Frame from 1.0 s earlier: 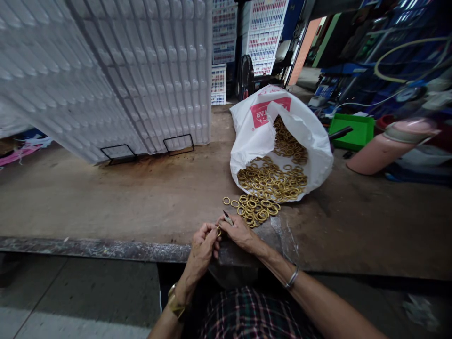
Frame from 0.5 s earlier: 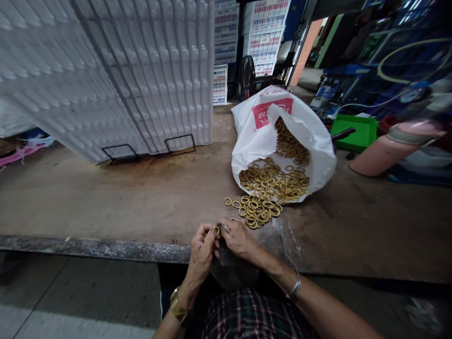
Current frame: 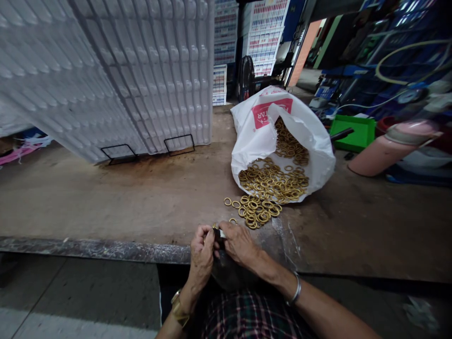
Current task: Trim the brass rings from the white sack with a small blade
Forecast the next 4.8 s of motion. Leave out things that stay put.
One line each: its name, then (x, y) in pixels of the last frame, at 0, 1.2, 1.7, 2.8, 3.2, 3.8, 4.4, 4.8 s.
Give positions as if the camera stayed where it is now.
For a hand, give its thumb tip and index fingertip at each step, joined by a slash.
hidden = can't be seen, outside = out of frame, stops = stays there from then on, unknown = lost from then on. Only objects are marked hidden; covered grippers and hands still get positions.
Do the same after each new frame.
small blade with white handle: (221, 234) (225, 197) (214, 215) (221, 220) (221, 220) (220, 231) (229, 218) (234, 219)
handful of brass rings: (214, 234) (199, 240) (202, 241) (209, 244) (209, 249) (208, 250) (206, 252) (201, 250)
brass ring: (227, 202) hidden (205, 218) (209, 227) (210, 231) (211, 230) (209, 235) hidden
left hand: (215, 229)/(214, 233) (198, 227)/(201, 224) (201, 222)/(202, 224) (212, 227)/(213, 234) (211, 230)/(212, 238) (211, 229)/(213, 238) (208, 234)/(209, 242) (204, 232)/(207, 231)
right hand: (227, 234)/(220, 232) (229, 200)/(229, 198) (215, 218)/(210, 215) (212, 223)/(214, 230) (213, 223)/(212, 231) (226, 235)/(218, 235) (234, 223)/(228, 221) (235, 222)/(234, 218)

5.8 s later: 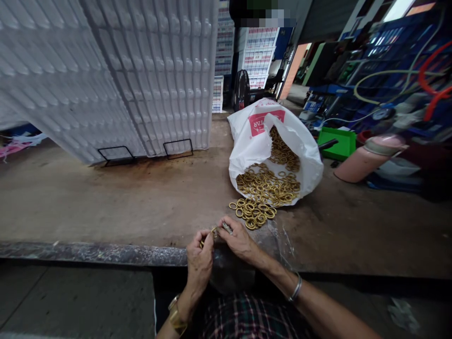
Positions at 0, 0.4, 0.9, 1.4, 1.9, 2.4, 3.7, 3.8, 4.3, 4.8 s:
small blade with white handle: (227, 228) (225, 226) (226, 224) (225, 227) (228, 222) (220, 237) (228, 204) (225, 207) (216, 223) (219, 223)
handful of brass rings: (202, 244) (205, 249) (210, 255) (210, 255) (210, 256) hidden (204, 250) (203, 249) hidden hidden
brass ring: (232, 205) (232, 205) (232, 205) (232, 205) (232, 205) (232, 205) hidden hidden (206, 224) (208, 229)
left hand: (213, 232)/(214, 238) (214, 233)/(217, 238) (215, 234)/(215, 240) (215, 233)/(215, 240) (214, 233)/(213, 241) (213, 232)/(211, 239) (208, 234)/(207, 236) (207, 232)/(205, 236) (206, 226)/(208, 232) (208, 230)/(211, 237)
right hand: (218, 228)/(220, 232) (216, 228)/(219, 235) (216, 227)/(217, 238) (215, 228)/(217, 239) (218, 225)/(219, 236) (223, 241)/(215, 240) (235, 206)/(232, 203) (233, 209)/(229, 205) (212, 226)/(208, 226) (210, 224)/(215, 232)

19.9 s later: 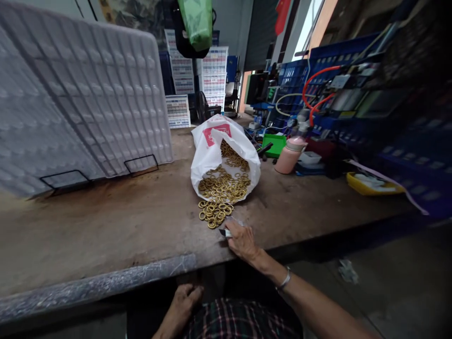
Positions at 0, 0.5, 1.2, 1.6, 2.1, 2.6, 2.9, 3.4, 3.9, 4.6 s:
small blade with white handle: (226, 233) (222, 218) (229, 216) (219, 219) (209, 227) (205, 227) (205, 231) (199, 240) (196, 234) (196, 237)
brass ring: hidden hidden hidden (210, 229) (200, 234) (195, 236) (194, 235) (191, 232) stops
left hand: (206, 286)/(205, 298) (211, 229)/(213, 221) (211, 219)/(213, 210) (207, 233)/(211, 223) (201, 236)/(204, 235) (195, 233)/(197, 242) (192, 232)/(194, 240) (191, 232)/(193, 240) (190, 237)/(192, 246) (190, 238)/(193, 247)
right hand: (233, 235)/(226, 230) (225, 221)/(219, 213) (226, 216)/(223, 215) (211, 223)/(210, 226) (201, 227)/(203, 233) (197, 229)/(198, 237) (201, 232)/(198, 237) (203, 241)/(197, 242) (202, 240)/(197, 237) (199, 241)/(196, 243)

